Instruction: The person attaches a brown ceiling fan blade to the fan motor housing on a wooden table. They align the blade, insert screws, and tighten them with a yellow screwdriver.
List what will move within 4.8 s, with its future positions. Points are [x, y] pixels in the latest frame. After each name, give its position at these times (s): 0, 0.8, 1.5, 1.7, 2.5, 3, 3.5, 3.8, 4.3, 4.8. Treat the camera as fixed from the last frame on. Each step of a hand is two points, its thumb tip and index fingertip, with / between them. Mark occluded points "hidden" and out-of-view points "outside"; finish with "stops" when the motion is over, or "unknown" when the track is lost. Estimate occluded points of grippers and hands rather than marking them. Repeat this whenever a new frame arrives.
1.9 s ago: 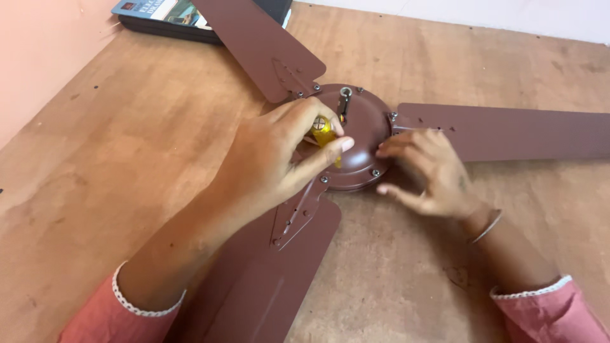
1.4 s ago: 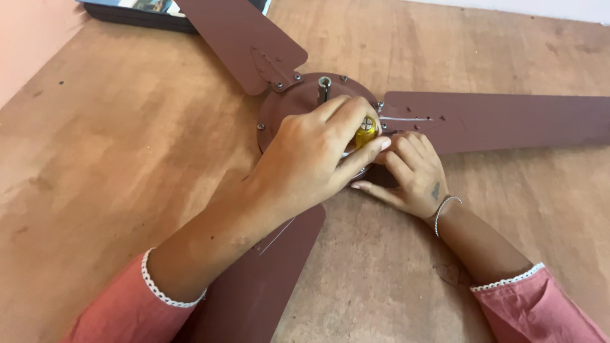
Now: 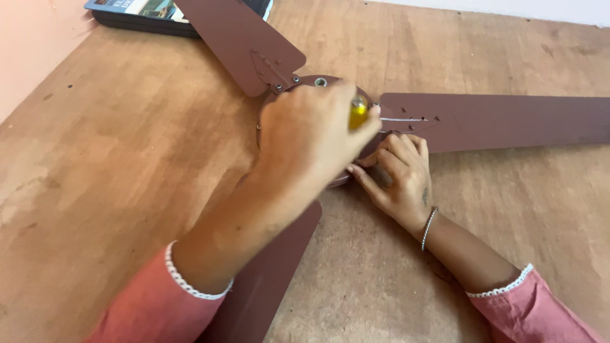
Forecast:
yellow screwdriver: [357, 117] [342, 107] [339, 105] [338, 102] [343, 122] [329, 106] [326, 102] [326, 105] [328, 106] [350, 102]
small silver screw: [361, 169] [361, 169] [361, 169] [361, 169] [361, 169] [362, 168] [374, 160] [373, 161] [361, 168] [360, 167]
left hand: [376, 109]/[346, 111] [360, 96]/[324, 95] [360, 92]/[322, 91] [358, 91]/[317, 89] [362, 114]/[329, 94] [347, 95]/[306, 101] [345, 90]/[306, 93] [345, 93]/[305, 99] [347, 95]/[308, 98] [361, 113]/[337, 95]
right hand: [355, 170]/[368, 162] [379, 175]/[363, 152] [371, 177]/[355, 160] [368, 169]/[369, 155] [367, 171]/[356, 156] [360, 170]/[365, 163] [376, 161]/[371, 150] [377, 166]/[371, 153] [368, 172]/[362, 161] [367, 171]/[368, 150]

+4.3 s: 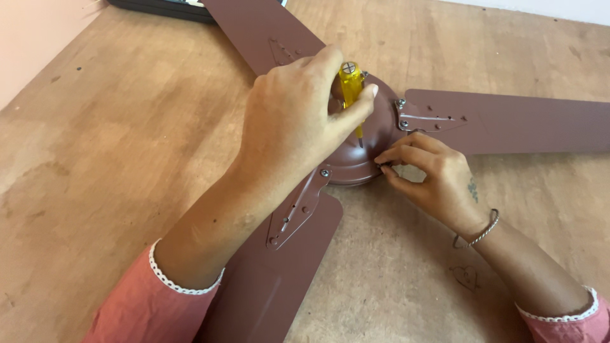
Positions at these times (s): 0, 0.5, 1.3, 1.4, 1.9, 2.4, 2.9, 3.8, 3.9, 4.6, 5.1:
yellow screwdriver: [354, 99] [377, 95] [392, 114] [393, 115] [396, 123] [390, 124] hidden hidden hidden [420, 111] [428, 113]
left hand: [374, 88]/[333, 90] [388, 108]/[364, 88] [402, 124]/[394, 91] [402, 128]/[391, 94] [405, 135]/[419, 79] [408, 121]/[419, 88] [435, 117]/[453, 78] [429, 124]/[434, 60] [429, 124]/[435, 64] [447, 110]/[433, 63] [435, 129]/[419, 96]
right hand: [387, 169]/[381, 158] [386, 168]/[388, 147] [388, 169]/[391, 138] [388, 169]/[391, 139] [391, 168]/[392, 138] [388, 168]/[391, 141] [390, 170]/[393, 143] [398, 168]/[393, 152] [398, 168]/[393, 154] [390, 163]/[392, 147] [386, 167]/[393, 144]

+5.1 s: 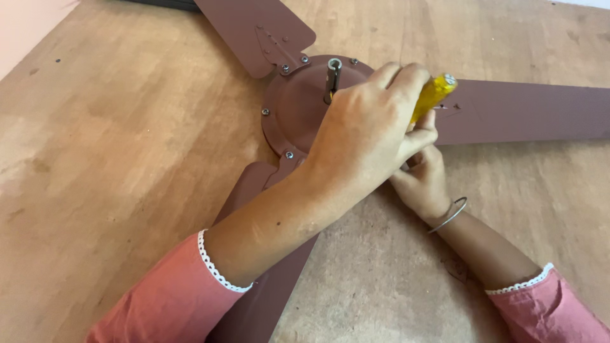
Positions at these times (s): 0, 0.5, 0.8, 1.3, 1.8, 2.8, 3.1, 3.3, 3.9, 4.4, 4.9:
yellow screwdriver: [425, 104] [419, 115] [426, 114] [430, 100] [417, 105] [419, 99] [411, 106] [414, 101] [399, 114] [406, 110] [409, 107]
left hand: [432, 120]/[417, 86] [451, 137]/[425, 88] [447, 114]/[419, 83] [443, 110]/[441, 72] [432, 113]/[426, 54] [413, 110]/[422, 65] [432, 107]/[403, 78] [427, 103]/[402, 79] [406, 124]/[433, 99] [427, 119]/[382, 98] [414, 115]/[384, 105]
right hand: [381, 160]/[389, 137] [384, 159]/[384, 143] [384, 157]/[385, 150] [385, 158]/[384, 155] [380, 155]/[385, 138] [387, 154]/[391, 144] [383, 156]/[389, 139] [381, 154]/[387, 136] [372, 155]/[379, 148] [377, 154]/[383, 139] [376, 154]/[385, 139]

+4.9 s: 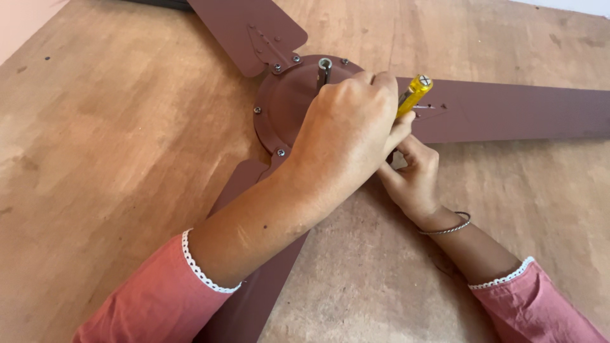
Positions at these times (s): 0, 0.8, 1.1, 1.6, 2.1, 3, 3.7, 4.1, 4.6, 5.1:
yellow screwdriver: [405, 106] [384, 95] [276, 39] [252, 60] [275, 87] [322, 44] [407, 28] [397, 28] [390, 31] [387, 31]
left hand: [410, 114]/[380, 104] [397, 112]/[395, 94] [292, 49]/[263, 45] [261, 62]/[237, 19] [295, 86]/[268, 49] [335, 55]/outside [424, 22]/outside [414, 18]/outside [409, 13]/[383, 16] [406, 15]/[382, 17]
right hand: [372, 153]/[381, 138] [365, 162]/[370, 144] [368, 160]/[379, 132] [373, 163]/[387, 147] [350, 182]/[362, 170] [404, 96]/[403, 84] [391, 84]/[392, 77] [395, 87]/[395, 80] [392, 87]/[395, 80] [418, 82]/[402, 70]

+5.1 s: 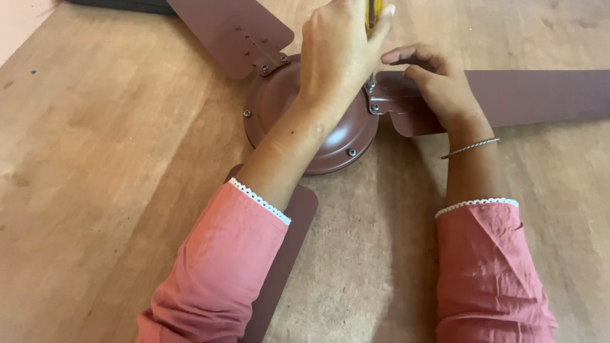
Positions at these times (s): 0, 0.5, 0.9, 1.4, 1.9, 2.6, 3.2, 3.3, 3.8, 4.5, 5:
yellow screwdriver: [374, 24] [375, 25] [383, 21] [387, 24] [380, 25] [389, 23] [385, 24] [382, 23] [379, 22] [397, 29] [395, 25]
left hand: [392, 6]/[368, 10] [397, 5]/[372, 14] [406, 14]/[375, 5] [413, 28]/outside [388, 16]/outside [400, 6]/outside [406, 2]/outside [404, 4]/outside [418, 24]/outside [401, 17]/[395, 5] [403, 27]/[397, 0]
right hand: [408, 73]/[392, 63] [393, 81]/[382, 74] [385, 81]/[378, 65] [380, 62]/[387, 47] [373, 68]/[381, 57] [379, 65]/[384, 55] [378, 67]/[377, 54] [377, 68]/[375, 52] [375, 58]/[381, 43] [387, 61]/[384, 39] [386, 63]/[385, 45]

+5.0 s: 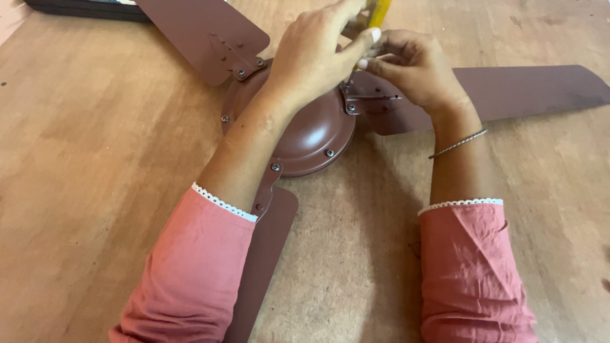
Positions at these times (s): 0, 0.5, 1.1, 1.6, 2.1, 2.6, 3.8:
yellow screwdriver: [371, 29] [364, 24] [354, 15] [365, 10] [372, 26] [367, 23] [376, 26]
left hand: [379, 30]/[371, 5] [391, 25]/[361, 10] [372, 11]/outside [369, 12]/outside [407, 25]/outside [380, 18]/outside [388, 35]/outside
right hand: [364, 66]/[363, 48] [358, 58]/[364, 36] [351, 61]/[349, 35] [363, 68]/[355, 49] [364, 61]/[365, 50] [354, 63]/[361, 34] [359, 65]/[359, 45]

